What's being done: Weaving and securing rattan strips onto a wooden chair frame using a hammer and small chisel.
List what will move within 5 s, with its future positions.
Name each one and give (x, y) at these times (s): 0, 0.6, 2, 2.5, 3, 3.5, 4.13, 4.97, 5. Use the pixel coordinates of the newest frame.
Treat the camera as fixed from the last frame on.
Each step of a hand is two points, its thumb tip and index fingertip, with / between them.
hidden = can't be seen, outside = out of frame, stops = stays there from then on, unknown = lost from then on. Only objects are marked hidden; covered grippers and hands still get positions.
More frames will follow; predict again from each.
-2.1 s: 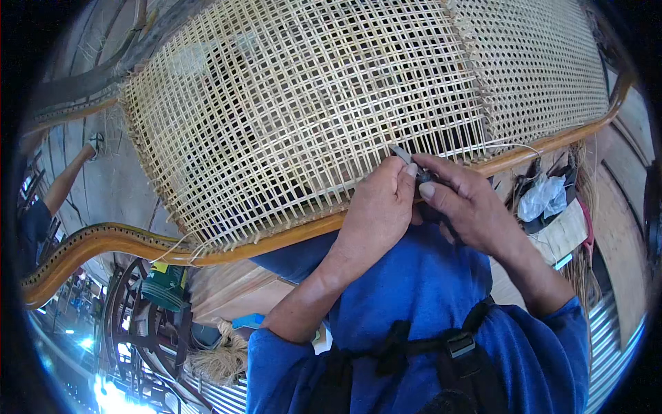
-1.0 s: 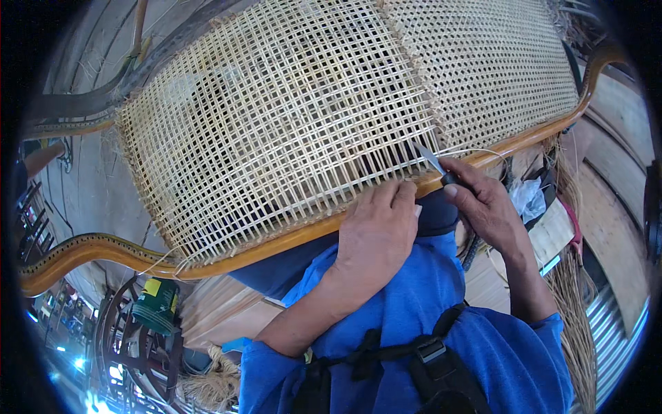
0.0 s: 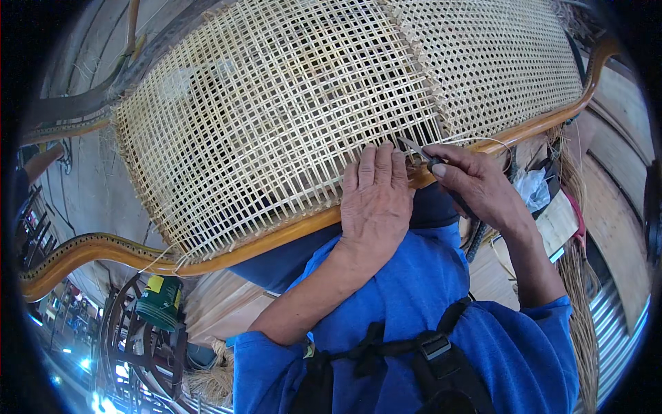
small knife-like chisel with dark handle: (434, 164) (421, 171) (326, 183) (311, 145) (341, 144) (299, 175) (277, 178) (265, 180) (264, 178)
left hand: (406, 190)/(394, 151) (413, 212)/(400, 174) (294, 229)/(277, 206) (304, 206)/(275, 191) (301, 207)/(270, 190) (271, 229)/(246, 209) (180, 243)/(163, 236) (174, 233)/(166, 237) (173, 230)/(165, 235)
right hand: (437, 167)/(427, 150) (424, 183)/(415, 161) (340, 186)/(334, 179) (314, 153)/(318, 144) (344, 151)/(349, 145) (297, 183)/(304, 176) (278, 184)/(284, 178) (269, 189)/(276, 184) (271, 187)/(277, 181)

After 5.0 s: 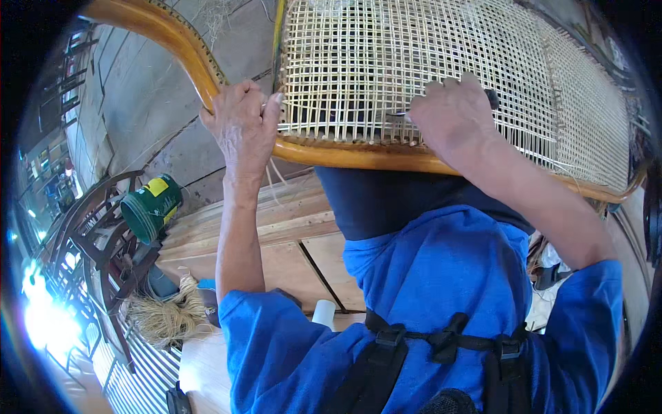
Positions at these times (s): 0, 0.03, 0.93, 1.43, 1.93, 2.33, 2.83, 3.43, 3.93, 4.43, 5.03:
small knife-like chisel with dark handle: (429, 109) (428, 107) (402, 108) (379, 105) (369, 102) (356, 99) (348, 106) (339, 122) (414, 125) (402, 124) (420, 118)
right hand: (430, 117)/(434, 118) (431, 117)/(434, 117) (407, 113)/(410, 118) (383, 112)/(385, 115) (368, 112)/(372, 114) (355, 108)/(358, 111) (351, 112)/(359, 112) (330, 124)/(356, 126) (403, 134)/(405, 122) (399, 133)/(413, 141) (422, 129)/(411, 122)

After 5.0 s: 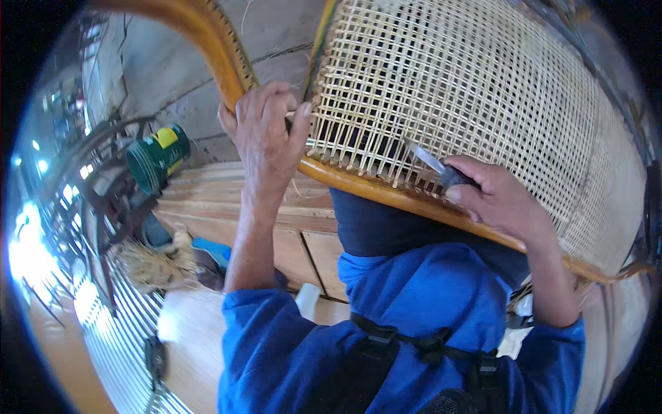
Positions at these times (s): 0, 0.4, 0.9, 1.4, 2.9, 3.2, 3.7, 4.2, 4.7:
small knife-like chisel with dark handle: (451, 176) (450, 188) (449, 180) (425, 167) (473, 195) (470, 182) (483, 195) (507, 222) (504, 282)
left hand: (302, 111)/(293, 110) (388, 185)/(389, 161) (394, 187)/(372, 149) (394, 179)/(374, 144) (432, 196)/(426, 159) (434, 195)/(425, 156) (440, 208)/(434, 169) (445, 198)/(448, 170) (475, 290)/(500, 242)
right hand: (450, 190)/(442, 174) (451, 196)/(451, 195) (451, 185)/(460, 194) (425, 173)/(438, 183) (471, 201)/(477, 196) (469, 189)/(478, 193) (480, 201)/(490, 200) (502, 233)/(511, 225) (501, 297)/(509, 273)

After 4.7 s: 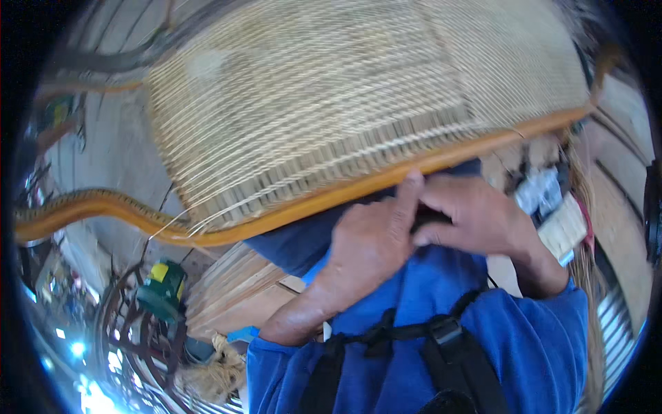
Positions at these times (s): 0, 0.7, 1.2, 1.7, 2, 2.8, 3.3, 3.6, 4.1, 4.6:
small knife-like chisel with dark handle: (429, 215) (145, 258) (166, 233) (188, 235) (205, 214) (202, 206) (203, 196) (190, 207) (189, 210) (182, 204)
small hammer with wrapped grip: hidden (494, 213) (502, 212) (549, 225) (389, 181) (350, 191) (343, 195) (340, 198) (332, 198) (319, 191)
left hand: (414, 242)/(402, 182) (152, 282)/(120, 230) (134, 260)/(116, 217) (149, 227)/(153, 221) (179, 193)/(194, 195) (166, 209)/(186, 208) (180, 170)/(203, 186) (167, 190)/(184, 198) (147, 200)/(172, 207) (152, 182)/(179, 195)
right hand: (423, 237)/(415, 206) (499, 190)/(507, 184) (499, 211)/(498, 198) (544, 212)/(531, 191) (401, 198)/(405, 177) (355, 204)/(359, 186) (343, 210)/(340, 190) (340, 215)/(333, 193) (332, 211)/(327, 192) (319, 203)/(315, 186)

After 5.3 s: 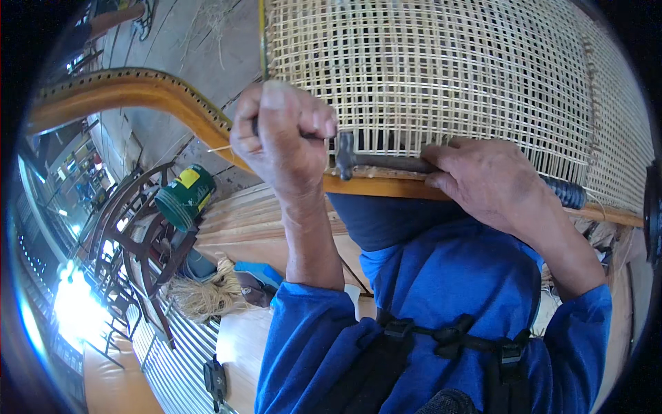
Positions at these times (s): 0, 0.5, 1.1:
small knife-like chisel with dark handle: (298, 130) (400, 130) (381, 128)
small hammer with wrapped grip: (447, 169) (511, 201) (499, 199)
left hand: (267, 83)/(292, 115) (377, 70)/(393, 105) (358, 71)/(365, 103)
right hand: (439, 182)/(447, 168) (505, 211)/(514, 197) (484, 208)/(499, 199)

